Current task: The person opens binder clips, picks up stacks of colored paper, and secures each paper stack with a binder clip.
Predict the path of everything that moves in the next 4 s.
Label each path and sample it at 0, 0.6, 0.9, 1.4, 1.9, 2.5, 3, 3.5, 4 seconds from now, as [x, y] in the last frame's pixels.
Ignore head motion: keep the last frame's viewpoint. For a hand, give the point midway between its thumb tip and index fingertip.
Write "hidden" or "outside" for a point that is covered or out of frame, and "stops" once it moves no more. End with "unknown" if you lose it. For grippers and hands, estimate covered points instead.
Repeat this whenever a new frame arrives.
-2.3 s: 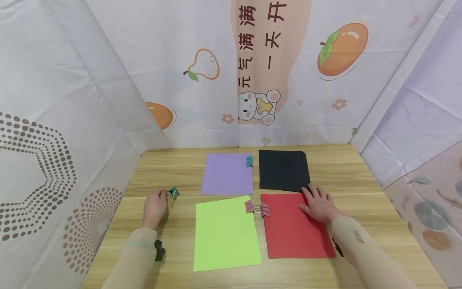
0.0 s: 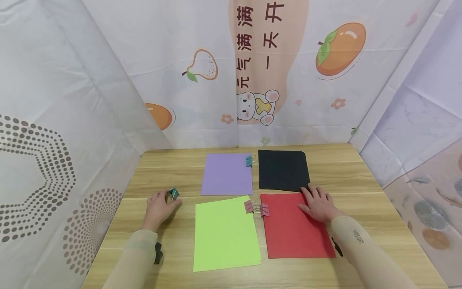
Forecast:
left hand: [170, 197] [170, 200] [170, 200] [170, 202] [170, 203] stops

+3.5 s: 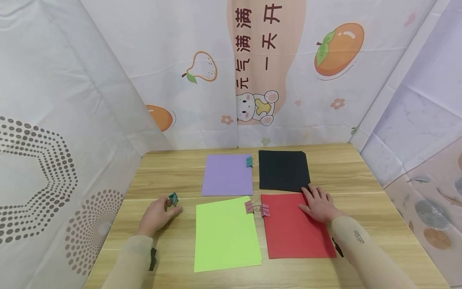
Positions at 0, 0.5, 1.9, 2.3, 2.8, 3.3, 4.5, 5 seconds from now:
teal binder clip: [173, 198] [175, 199] [182, 194] [186, 194] [189, 194] [190, 195] stops
left hand: [173, 209] [172, 207] [179, 200] [182, 200] [185, 200] [186, 200] stops

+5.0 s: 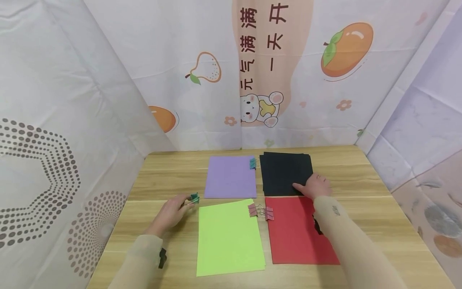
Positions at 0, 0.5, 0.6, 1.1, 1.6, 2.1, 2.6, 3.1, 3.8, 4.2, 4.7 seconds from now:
right hand: [306, 184] [305, 183] [304, 182] [304, 180] [304, 180] [299, 188] [297, 187] [300, 185] [304, 182] [302, 184] [309, 183]

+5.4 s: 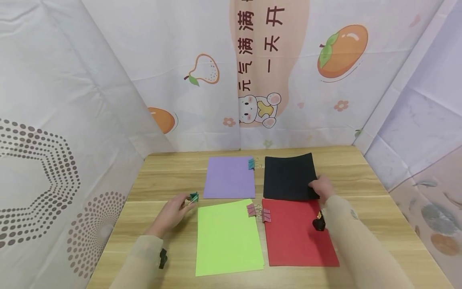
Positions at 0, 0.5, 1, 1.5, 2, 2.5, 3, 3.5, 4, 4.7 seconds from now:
teal binder clip: [194, 197] [196, 196] [199, 195] [208, 193] [216, 193] [224, 190] [231, 189] stops
black paper stack: [290, 177] [291, 173] [293, 170] [287, 172] [277, 179] [272, 181] [270, 182] [270, 184] [268, 186] [266, 190]
left hand: [190, 205] [193, 203] [196, 202] [204, 202] [212, 203] [221, 201] [227, 199] stops
right hand: [314, 183] [312, 181] [314, 176] [308, 175] [298, 178] [293, 179] [292, 179] [291, 179] [290, 181] [288, 185]

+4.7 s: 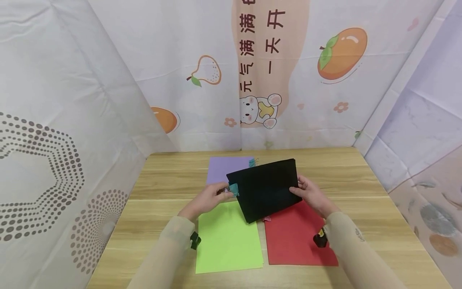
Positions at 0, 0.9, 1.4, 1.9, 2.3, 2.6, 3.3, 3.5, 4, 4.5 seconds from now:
teal binder clip: [234, 189] [234, 183] [233, 183] [240, 176] [245, 171] [249, 169] [257, 163] [260, 161] [265, 160] [267, 160]
black paper stack: [266, 189] [265, 188] [264, 188] [271, 184] [276, 180] [278, 179] [285, 174] [288, 173] [292, 172] [293, 172]
left hand: [228, 198] [230, 192] [230, 181] [223, 181] [220, 183] [217, 184] [211, 190] [209, 190] [205, 193] [203, 195]
right hand: [288, 185] [286, 186] [285, 186] [292, 185] [296, 182] [299, 182] [307, 180] [310, 180] [315, 180] [315, 180]

